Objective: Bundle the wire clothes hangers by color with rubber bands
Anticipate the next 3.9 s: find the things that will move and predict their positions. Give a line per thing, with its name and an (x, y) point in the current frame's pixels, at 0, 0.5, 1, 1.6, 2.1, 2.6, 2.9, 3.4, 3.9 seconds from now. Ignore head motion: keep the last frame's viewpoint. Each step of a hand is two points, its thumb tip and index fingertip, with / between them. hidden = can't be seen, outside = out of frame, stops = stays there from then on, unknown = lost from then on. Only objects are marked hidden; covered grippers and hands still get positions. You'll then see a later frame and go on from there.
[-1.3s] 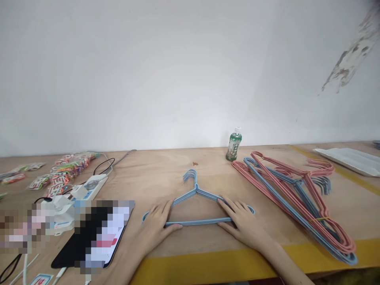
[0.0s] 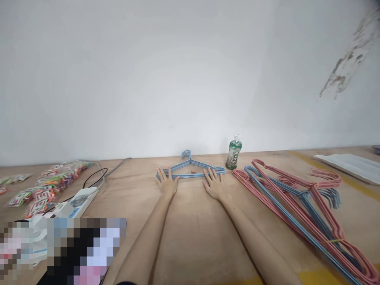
left hand: (178, 175)/(169, 166) (179, 175)/(166, 166) (180, 180)/(170, 170) (184, 196)/(181, 190) (188, 201)/(185, 188) (187, 203)/(183, 193) stops
right hand: (204, 181)/(204, 170) (202, 180)/(204, 169) (202, 180)/(204, 169) (203, 194)/(205, 188) (204, 193)/(204, 190) (202, 197)/(204, 191) stops

